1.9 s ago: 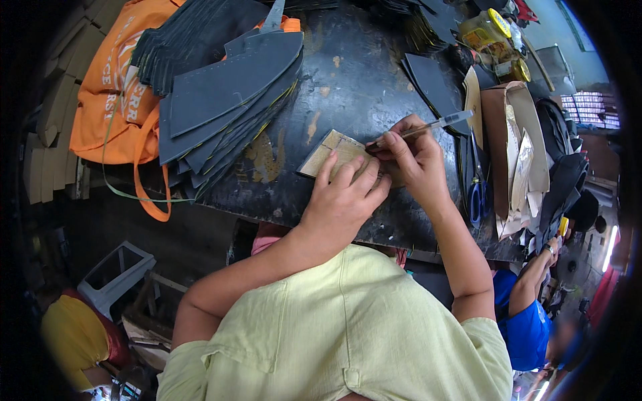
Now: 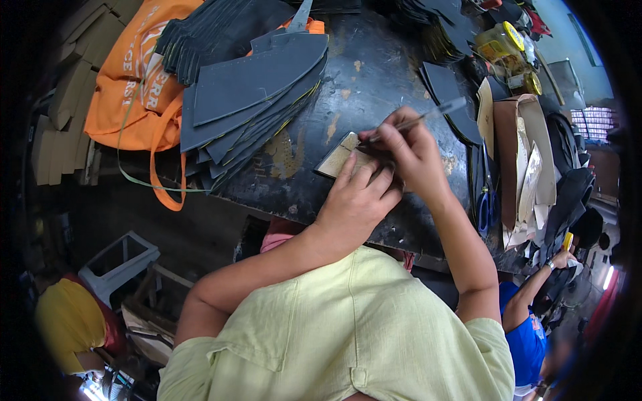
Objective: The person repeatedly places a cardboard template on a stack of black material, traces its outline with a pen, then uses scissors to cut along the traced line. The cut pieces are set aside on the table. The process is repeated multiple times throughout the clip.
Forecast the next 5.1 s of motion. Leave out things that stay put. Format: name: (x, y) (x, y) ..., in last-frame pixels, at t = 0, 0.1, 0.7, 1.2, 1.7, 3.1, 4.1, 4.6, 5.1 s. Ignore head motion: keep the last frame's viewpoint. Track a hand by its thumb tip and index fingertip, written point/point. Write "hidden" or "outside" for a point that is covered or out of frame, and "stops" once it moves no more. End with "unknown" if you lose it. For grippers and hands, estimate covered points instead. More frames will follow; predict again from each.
clear ballpoint pen: (413, 122) (410, 128) (395, 131) (403, 95) (408, 113) stops
curved cardboard template: (356, 162) (355, 162) (354, 161) (376, 166) (378, 176) (452, 156) stops
blue-handled scissors: (485, 197) (485, 197) (485, 197) (485, 197) (485, 197) (440, 205) (407, 209) (409, 211) (416, 208)
curved black material piece: hidden hidden hidden hidden (365, 155) (320, 185) (317, 202) (332, 213) (336, 219)
left hand: (383, 203)/(395, 187) (383, 203)/(397, 187) (382, 202)/(396, 185) (361, 189)/(391, 168) (339, 178)/(337, 136) (353, 158)/(371, 130) (355, 176)/(371, 153) (368, 194)/(382, 174) (360, 180)/(382, 160)
right hand: (377, 130)/(379, 131) (369, 138)/(372, 138) (360, 140)/(367, 138) (405, 127)/(411, 117) (377, 189)/(393, 162) (433, 245)/(429, 228) (395, 244)/(410, 236) (393, 239)/(409, 233) (409, 228)/(425, 226)

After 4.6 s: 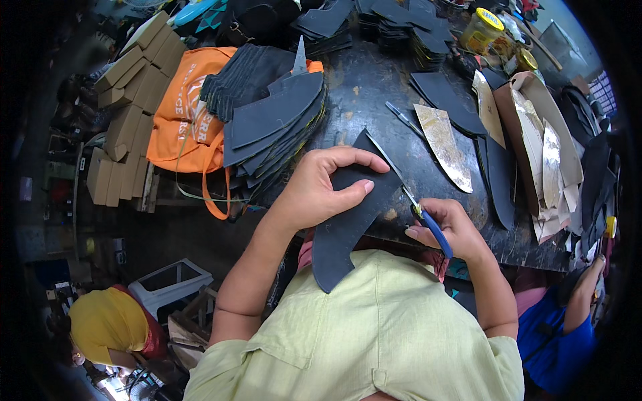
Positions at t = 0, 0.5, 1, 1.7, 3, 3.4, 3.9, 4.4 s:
clear ballpoint pen: (406, 121) (406, 121) (406, 121) (406, 121) (505, 184) (518, 197) (562, 179) (498, 179)
curved cardboard template: (443, 146) (443, 146) (443, 146) (442, 130) (452, 141) (429, 123) (547, 124) hidden
blue-handled scissors: (416, 206) (426, 204) (503, 178) stops
curved black material piece: (347, 214) (350, 218) (276, 97) stops
thin black offcut strip: hidden hidden (375, 163) (388, 170) (375, 94) stops
left hand: (366, 188)/(377, 171) (357, 176)/(372, 158) (237, 123)/(226, 110) (371, 175)/(369, 169) (412, 142)/(407, 119) (379, 121)/(372, 111) (383, 138)/(381, 113) (394, 155)/(399, 135)
right hand: (407, 235)/(423, 229) (424, 225)/(441, 222) (505, 193)/(516, 185) (447, 171)/(450, 148) (489, 203)/(510, 181) (500, 203)/(520, 181) (545, 172)/(554, 166) (485, 189)/(505, 163)

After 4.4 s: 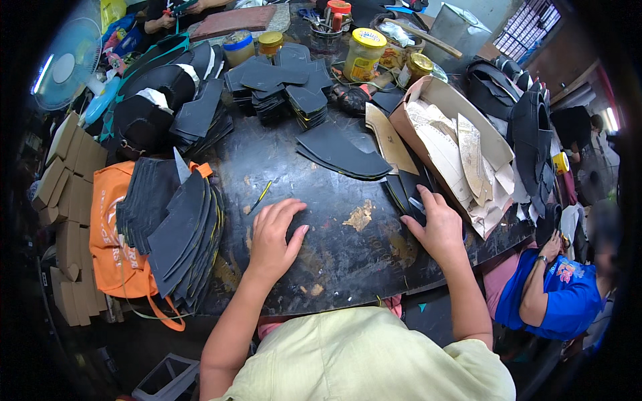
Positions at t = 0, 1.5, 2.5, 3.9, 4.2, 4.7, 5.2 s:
clear ballpoint pen: (417, 206) (370, 216) (401, 164) (513, 146) (412, 222) (448, 244) (445, 251)
curved cardboard template marked 5: hidden hidden hidden (406, 115) (351, 245) (401, 229) (383, 233)
curved black material piece: (409, 190) (316, 209) (310, 256) (311, 258) (305, 261) stops
curved black material piece: hidden (267, 212) (273, 200) (273, 200) (273, 200) (273, 167) (278, 179)
curved black material piece: hidden hidden hidden (268, 225) (268, 225) (286, 197) (292, 196)
left hand: (304, 228)/(302, 207) (322, 235)/(312, 182) (300, 279)/(280, 232) (291, 275)/(263, 236) (262, 256)/(246, 224) (262, 197)/(250, 158) (267, 204)/(264, 172)
right hand: (408, 219)/(421, 185) (375, 222)/(376, 203) (399, 167)/(406, 144) (482, 108)/(480, 92) (399, 221)/(395, 215) (440, 226)/(431, 221) (434, 238)/(429, 230)

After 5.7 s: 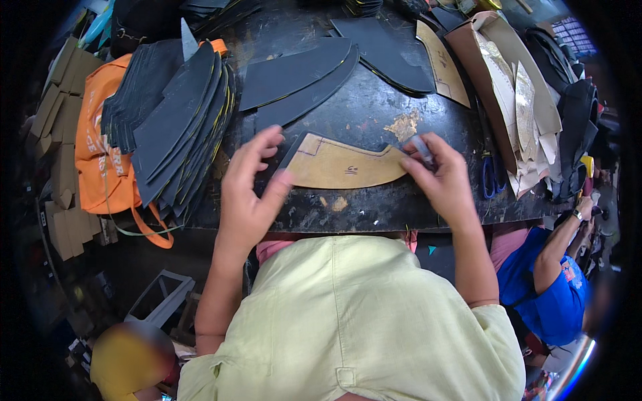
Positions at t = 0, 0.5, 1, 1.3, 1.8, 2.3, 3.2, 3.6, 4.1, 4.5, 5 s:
clear ballpoint pen: (422, 150) (415, 167) (415, 166) (418, 165) (419, 165) (481, 147) (434, 152) (434, 124) (428, 141) (420, 120) (412, 115)
left hand: (285, 170)/(276, 130) (297, 188)/(293, 151) (298, 188)/(297, 151) (301, 189)/(302, 156) (301, 189)/(301, 155) (360, 216)/(374, 183) (373, 227)/(377, 181) (375, 228)/(378, 180) stops
right hand: (407, 162)/(410, 151) (401, 178)/(405, 158) (402, 176)/(406, 156) (404, 174)/(408, 156) (404, 174)/(410, 156) (457, 145)/(445, 141) (391, 146)/(401, 146) (392, 135)/(402, 139) (383, 142)/(392, 145) (383, 132)/(389, 138) (372, 128)/(379, 133)

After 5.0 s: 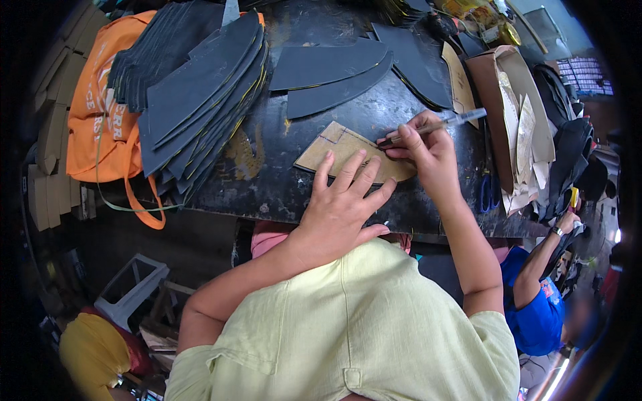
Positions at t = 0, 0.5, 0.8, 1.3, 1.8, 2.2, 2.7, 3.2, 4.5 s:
clear ballpoint pen: (433, 126) (425, 125) (414, 142) (399, 130) (398, 130) (397, 126) (383, 120) (378, 110) (413, 148)
curved cardboard template marked 5: (353, 156) (348, 156) (347, 156) (346, 154) (345, 155) (345, 154) (343, 154) (339, 155) (362, 162)
left hand: (384, 231)/(393, 184) (383, 231)/(392, 184) (384, 233)/(392, 185) (385, 233)/(392, 185) (383, 234)/(388, 189) (385, 232)/(391, 186) (385, 232)/(387, 187) (385, 229)/(389, 181) (332, 181)/(333, 119)
right hand: (394, 132)/(400, 138) (381, 126)/(388, 133) (371, 125)/(380, 129) (362, 118)/(370, 122) (351, 128)/(360, 128) (349, 129)/(358, 134) (334, 134)/(347, 131) (333, 127)/(347, 128) (405, 181)/(423, 150)

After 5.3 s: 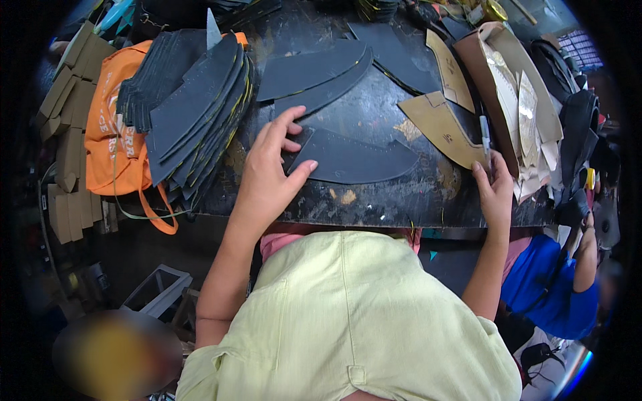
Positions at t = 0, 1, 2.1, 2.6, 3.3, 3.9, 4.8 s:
clear ballpoint pen: (485, 140) (407, 135) (433, 128) (481, 144) (505, 149) (407, 131) (404, 128)
curved cardboard template marked 5: (443, 130) (440, 129) (438, 129) (440, 133) (453, 142) (352, 160) (350, 158)
curved black material piece: (353, 160) (351, 161) (262, 94) (180, 97) stops
curved black material piece: (310, 70) (310, 70) (310, 70) (325, 61) (371, 157) (366, 143) hidden
left hand: (311, 166)/(302, 111) (313, 167)/(311, 113) (211, 121)/(204, 90) (293, 87)/(291, 47) (349, 180)/(366, 137) (300, 153)/(280, 114) (312, 165)/(292, 127)
right hand: (474, 160)/(479, 148) (400, 166)/(415, 144) (421, 152)/(421, 138) (468, 168)/(484, 149) (496, 173)/(501, 162) (405, 152)/(412, 146) (405, 151)/(414, 142)

